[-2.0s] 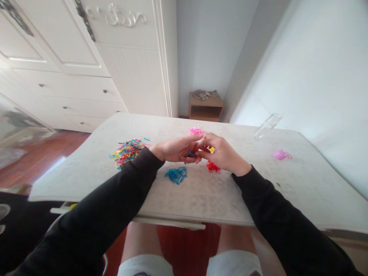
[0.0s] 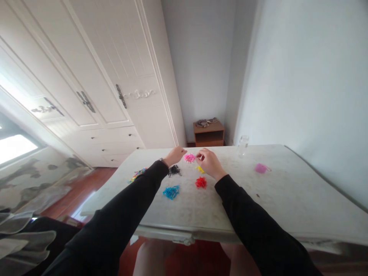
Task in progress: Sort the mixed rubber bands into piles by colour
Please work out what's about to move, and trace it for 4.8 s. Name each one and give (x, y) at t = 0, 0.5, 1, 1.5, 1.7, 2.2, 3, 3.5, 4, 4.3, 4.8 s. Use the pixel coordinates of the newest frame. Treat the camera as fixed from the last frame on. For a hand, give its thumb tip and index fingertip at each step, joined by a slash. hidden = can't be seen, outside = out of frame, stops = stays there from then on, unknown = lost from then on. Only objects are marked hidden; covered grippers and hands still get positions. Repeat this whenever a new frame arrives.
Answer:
red rubber band: hidden hidden hidden (197, 173) (198, 181) hidden hidden hidden hidden hidden hidden
left hand: (190, 151)/(184, 157) (189, 155)/(186, 161) (186, 158)/(186, 159) (196, 174)/(194, 175) (197, 183)/(197, 183) (183, 163)/(183, 164) (185, 159)/(186, 159) (195, 186)/(198, 187) (190, 180)/(191, 188) (183, 175)/(189, 183) (188, 170)/(187, 182)
right hand: (198, 159)/(198, 161) (196, 158)/(196, 161) (198, 158)/(197, 161) (200, 156)/(200, 159) (200, 156)/(200, 160) (199, 157)/(200, 160) (199, 157)/(199, 160) (198, 163)/(200, 168) (196, 179)/(197, 184) (193, 175)/(197, 180) (187, 183)/(187, 182)

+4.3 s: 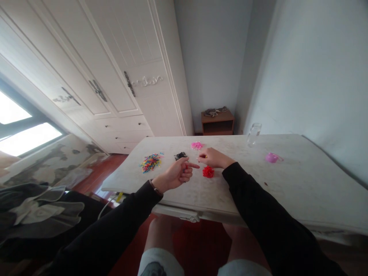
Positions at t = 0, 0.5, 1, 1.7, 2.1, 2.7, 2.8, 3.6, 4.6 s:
red rubber band: hidden hidden (193, 165) (199, 172) hidden hidden hidden hidden hidden
left hand: (189, 160)/(195, 167) (195, 155)/(193, 167) (194, 160)/(193, 167) (199, 164)/(194, 170) (181, 152)/(182, 155) (181, 156)/(181, 154) (182, 156)/(181, 153) (189, 157)/(189, 155) (188, 161)/(187, 158)
right hand: (199, 161)/(203, 166) (193, 167)/(194, 166) (195, 156)/(197, 156) (196, 152)/(200, 157) (198, 171)/(197, 170) (199, 161)/(196, 163) (197, 161)/(194, 162) (195, 158)/(196, 160) (192, 157)/(193, 158)

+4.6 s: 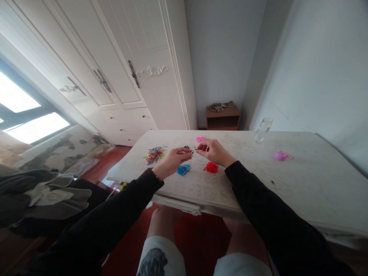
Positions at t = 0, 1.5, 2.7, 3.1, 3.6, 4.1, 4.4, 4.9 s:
left hand: (193, 155)/(191, 153) (185, 150)/(183, 148) (182, 144)/(181, 144) (185, 145)/(183, 146) (197, 134)/(200, 145) (197, 149)/(199, 150) (191, 155)/(198, 149) (199, 152)/(204, 149)

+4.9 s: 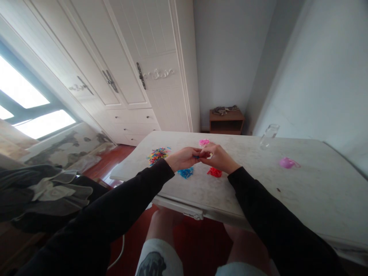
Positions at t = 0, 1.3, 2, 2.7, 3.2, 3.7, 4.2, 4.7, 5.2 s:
blue rubber band: hidden (198, 155) (199, 153) (196, 158) (189, 173) hidden hidden hidden hidden
left hand: (203, 155)/(209, 152) (197, 157)/(196, 155) (195, 157)/(193, 155) (186, 147)/(185, 147) (159, 152)/(157, 151) (160, 153)/(158, 153) (154, 147)/(154, 144) (152, 143)/(148, 145) (159, 141)/(152, 145)
right hand: (201, 158)/(201, 160) (201, 157)/(201, 157) (201, 154)/(203, 157) (200, 159)/(200, 161) (191, 175)/(190, 177) (193, 170)/(192, 172) (195, 170)/(194, 172) (195, 171)/(194, 173) (183, 147)/(182, 147)

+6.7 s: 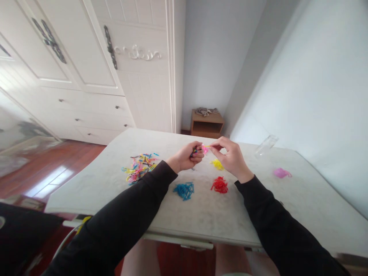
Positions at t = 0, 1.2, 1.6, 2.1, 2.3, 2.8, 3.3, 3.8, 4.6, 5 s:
handful of multicoloured rubber bands: (195, 150) (201, 158) (199, 155) (198, 156) (200, 157) (203, 163) (202, 159) (199, 161) (195, 164) (196, 165)
left hand: (204, 145)/(197, 148) (208, 154)/(204, 156) (205, 152)/(202, 152) (205, 152)/(203, 153) (207, 152)/(206, 154) (211, 156)/(211, 160) (211, 155)/(205, 159) (196, 185)/(184, 177) (207, 156)/(196, 166) (209, 154)/(202, 167)
right hand: (210, 147)/(209, 150) (208, 161)/(203, 161) (200, 174)/(196, 175) (199, 170)/(198, 169) (205, 163)/(204, 163) (204, 162)/(203, 165) (212, 153)/(213, 155) (214, 153)/(215, 158) (207, 162)/(209, 166) (202, 165)/(202, 166)

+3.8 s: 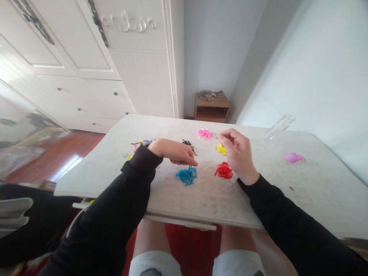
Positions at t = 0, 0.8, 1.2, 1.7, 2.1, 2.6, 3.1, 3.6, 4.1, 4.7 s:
black rubber band: hidden hidden hidden hidden hidden hidden (206, 146) (212, 142) stops
left hand: (198, 170)/(184, 162) (210, 139)/(197, 150) (212, 137)/(205, 151) (214, 139)/(202, 152) (214, 145)/(199, 151) (209, 135)/(204, 143) (210, 136)/(204, 145) (209, 133)/(203, 141) (214, 140)/(207, 146) (213, 139)/(206, 146)
right hand: (218, 136)/(219, 142) (210, 146)/(212, 150) (204, 150)/(205, 150) (211, 144)/(210, 147) (216, 138)/(216, 142) (214, 140)/(213, 142) (208, 148)/(206, 146) (213, 142)/(215, 141) (213, 139)/(217, 140) (214, 141)/(211, 141)

